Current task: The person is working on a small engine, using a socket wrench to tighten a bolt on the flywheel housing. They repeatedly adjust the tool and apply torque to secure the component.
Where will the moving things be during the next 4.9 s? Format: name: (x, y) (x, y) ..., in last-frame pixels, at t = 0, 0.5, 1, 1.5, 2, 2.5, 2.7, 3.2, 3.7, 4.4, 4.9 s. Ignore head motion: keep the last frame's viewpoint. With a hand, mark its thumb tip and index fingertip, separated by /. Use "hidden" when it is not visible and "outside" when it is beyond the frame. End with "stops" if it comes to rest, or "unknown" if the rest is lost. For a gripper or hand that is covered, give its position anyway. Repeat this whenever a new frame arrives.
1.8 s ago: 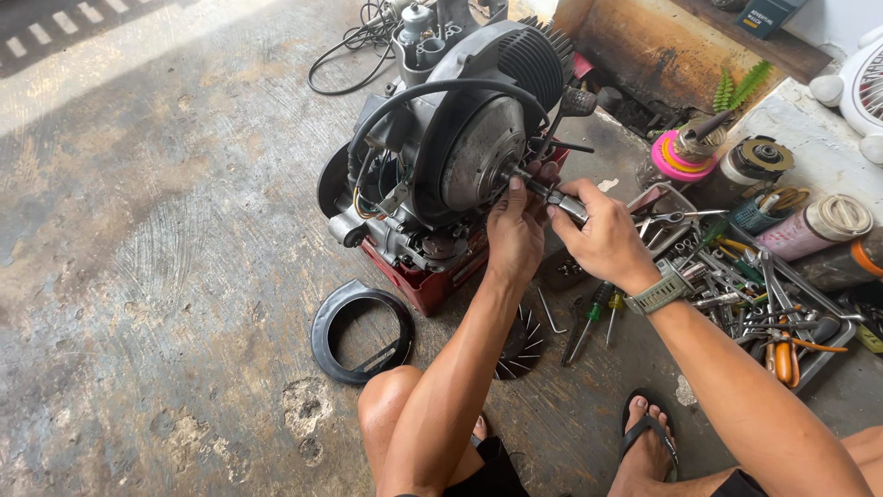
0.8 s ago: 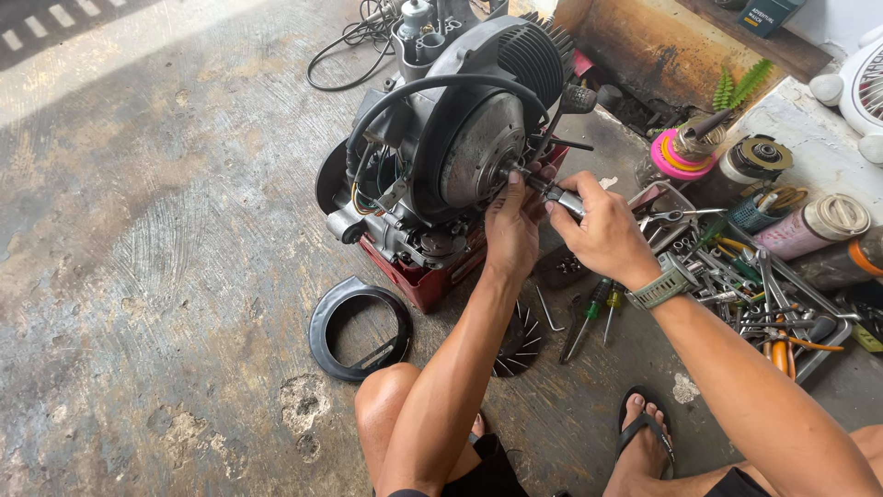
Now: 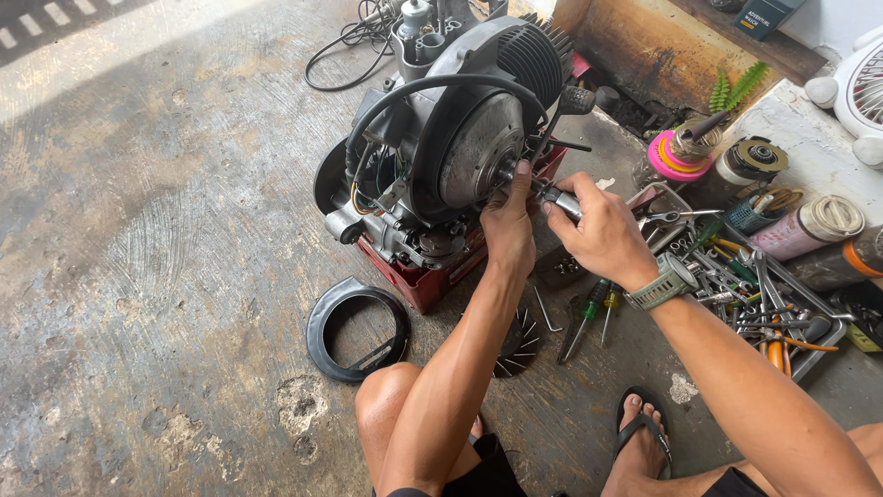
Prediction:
left hand: (527, 163)/(534, 169) (529, 166)/(537, 172) (523, 161)/(535, 168) (527, 160)/(533, 169) (516, 163)/(538, 170) (517, 164)/(536, 166) (511, 163)/(537, 173) (519, 169)/(539, 166) (519, 168)/(533, 168) (516, 206)/(513, 188) (523, 172)/(532, 168)

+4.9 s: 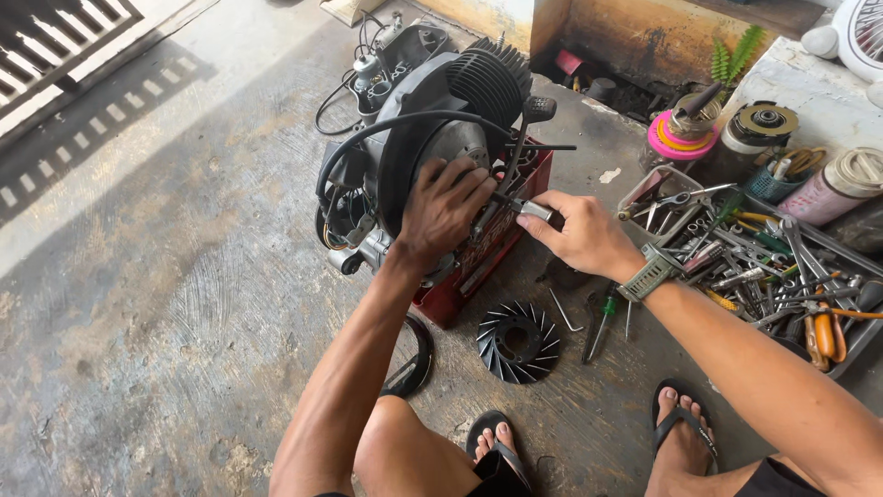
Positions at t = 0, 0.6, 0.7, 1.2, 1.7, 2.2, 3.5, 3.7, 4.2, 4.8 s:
flywheel puller tool with chrome socket: (519, 206) (517, 206) (517, 205) (518, 205) (517, 206) (516, 201) (497, 189) (494, 187) (528, 206) (528, 206)
large adjustable wrench: (802, 254) (802, 254) (802, 254) (802, 254) (802, 254) (802, 254) (802, 254) (802, 254) (802, 254) (818, 272)
left hand: (483, 190)/(492, 185) (491, 193)/(494, 177) (491, 187)/(492, 181) (488, 186)/(492, 183) (493, 186)/(496, 181) (484, 178)/(487, 150) (485, 187)/(484, 169) (502, 192)/(491, 184) (552, 219)/(598, 216) (759, 269)/(766, 251)
right hand: (523, 219)/(528, 211) (522, 217)/(529, 208) (522, 217)/(529, 208) (523, 219)/(531, 205) (525, 225)/(528, 198) (538, 198)/(542, 226) (484, 196)/(487, 194) (497, 205)/(496, 182) (646, 229)/(638, 209) (807, 271)/(812, 259)

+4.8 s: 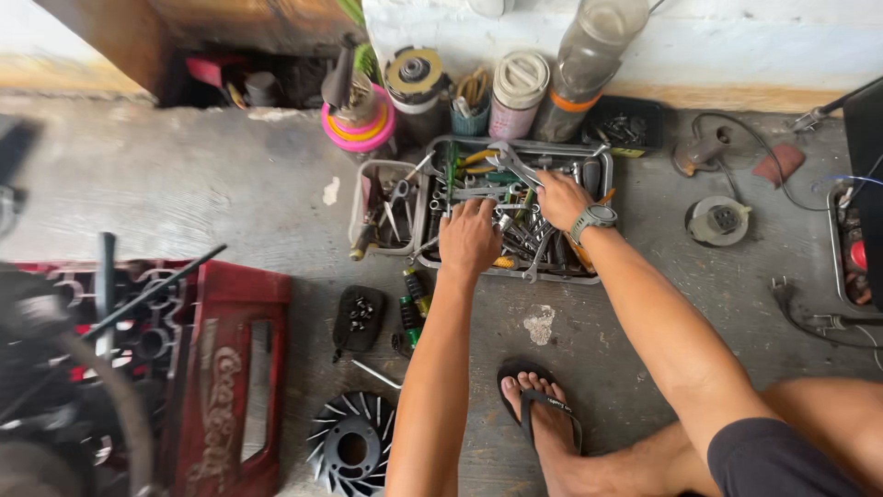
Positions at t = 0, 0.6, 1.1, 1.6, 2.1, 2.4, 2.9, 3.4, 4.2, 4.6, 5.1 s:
flywheel puller tool with chrome socket: outside outside outside outside outside outside outside outside outside outside (121, 489)
large adjustable wrench: (545, 186) (551, 179) (550, 158) (405, 243) (187, 394) (167, 362) (84, 311) outside outside outside (16, 310)
left hand: (498, 229)/(493, 205) (493, 221)/(484, 200) (482, 201)/(471, 171) (340, 269)/(317, 236) outside outside outside (85, 474)/outside (105, 495)/outside outside outside
right hand: (537, 190)/(535, 174) (549, 186)/(555, 170) (540, 161)/(537, 146) (397, 256)/(381, 241) (149, 443)/(115, 425) (85, 458)/(68, 424) (68, 444)/(39, 433) (42, 442)/(38, 433) outside/(23, 477) outside/(11, 471) (90, 412)/(82, 372)

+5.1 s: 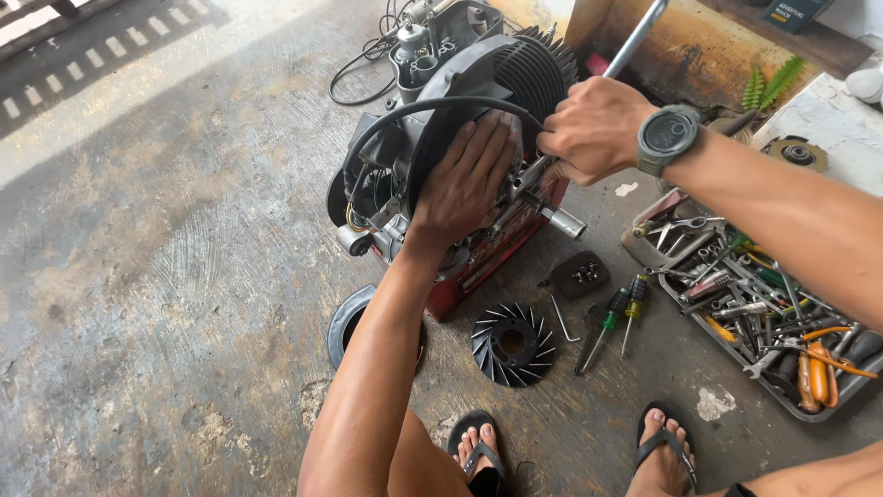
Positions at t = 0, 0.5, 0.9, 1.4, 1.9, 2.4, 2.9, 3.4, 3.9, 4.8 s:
large adjustable wrench: (593, 94) (542, 191) (539, 191) (652, 133) (585, 84) (548, 116) (558, 117) (589, 96) (597, 102) (590, 144)
left hand: (496, 175)/(515, 133) (508, 181)/(514, 128) (513, 182)/(518, 131) (507, 180)/(521, 141) (494, 186)/(516, 138) (506, 194)/(515, 146) (505, 181)/(515, 141) (495, 178)/(517, 139) stops
right hand: (556, 165)/(577, 145) (529, 215)/(528, 215) (529, 216)/(523, 222) (583, 175)/(596, 155) (546, 131)/(573, 144) (527, 162)/(542, 153) (533, 164)/(541, 153) (560, 158)/(559, 145) (552, 170)/(567, 146) (548, 179)/(576, 167)

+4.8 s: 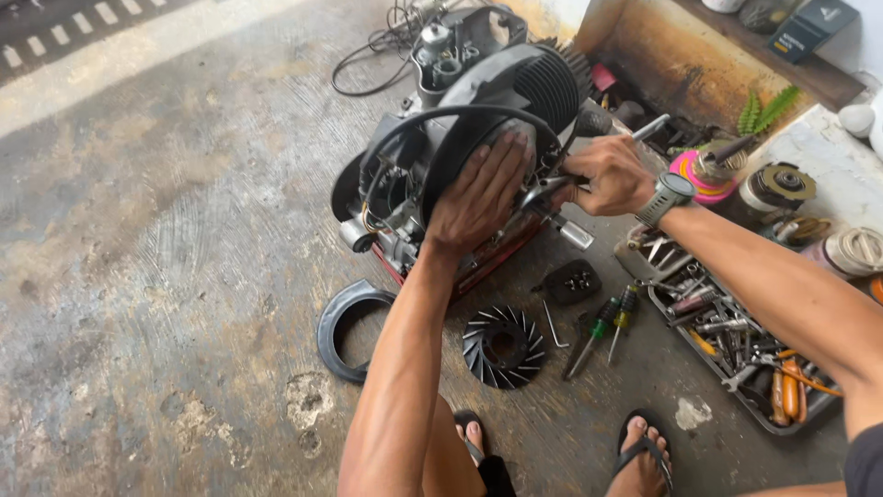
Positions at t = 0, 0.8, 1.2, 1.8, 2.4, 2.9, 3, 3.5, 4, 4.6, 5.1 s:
large adjustable wrench: (596, 163) (544, 199) (536, 204) (648, 191) (585, 106) (602, 112) (604, 111) (607, 121) (674, 120) (723, 268) (745, 338)
left hand: (508, 192)/(531, 148) (504, 190)/(529, 145) (507, 189)/(528, 147) (495, 198)/(533, 144) (495, 205)/(522, 148) (490, 189)/(520, 150) (493, 185)/(520, 146) (486, 189)/(523, 147) (495, 220)/(523, 154) (560, 253)/(619, 208) (616, 254)/(605, 217)
right hand: (552, 193)/(580, 184) (529, 220)/(527, 212) (529, 213)/(534, 238) (585, 199)/(609, 205) (553, 174)/(560, 157) (551, 182)/(574, 160) (552, 182)/(576, 158) (544, 194)/(574, 168) (600, 164)/(627, 149) (691, 271)/(690, 254) (720, 327)/(724, 317)

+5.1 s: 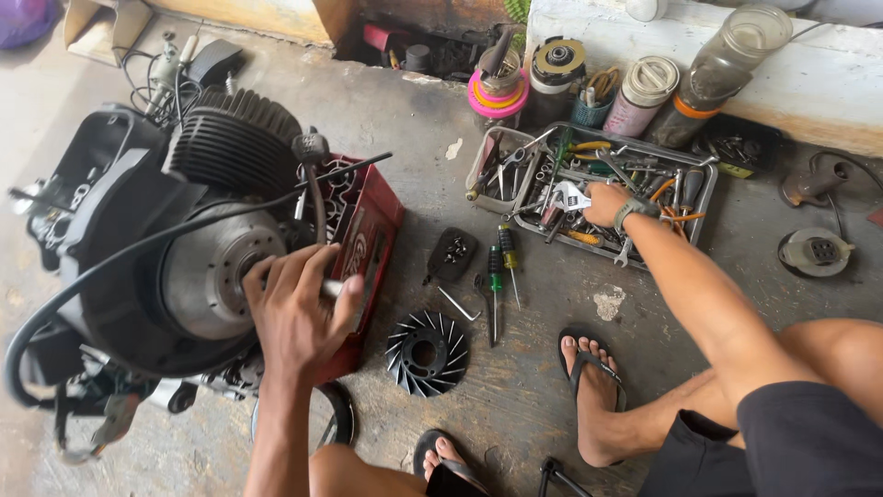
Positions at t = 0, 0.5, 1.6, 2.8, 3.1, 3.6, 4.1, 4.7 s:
flywheel puller tool with chrome socket: (323, 286) (323, 286) (323, 286) (292, 279) (301, 278) (294, 283) (294, 287) (300, 281)
large adjustable wrench: (604, 207) (587, 217) (509, 318) stops
left hand: (365, 278)/(340, 245) (425, 246)/(408, 225) (385, 337)/(367, 309) (217, 323)/(181, 295) (215, 322)/(178, 295) (222, 320)/(182, 295) stops
right hand: (582, 210)/(584, 197) (577, 222)/(579, 206) (364, 310)/(352, 280) (310, 286)/(338, 303) (316, 298)/(332, 287) (310, 287)/(331, 304) (307, 295)/(326, 303) (330, 303)/(317, 272)

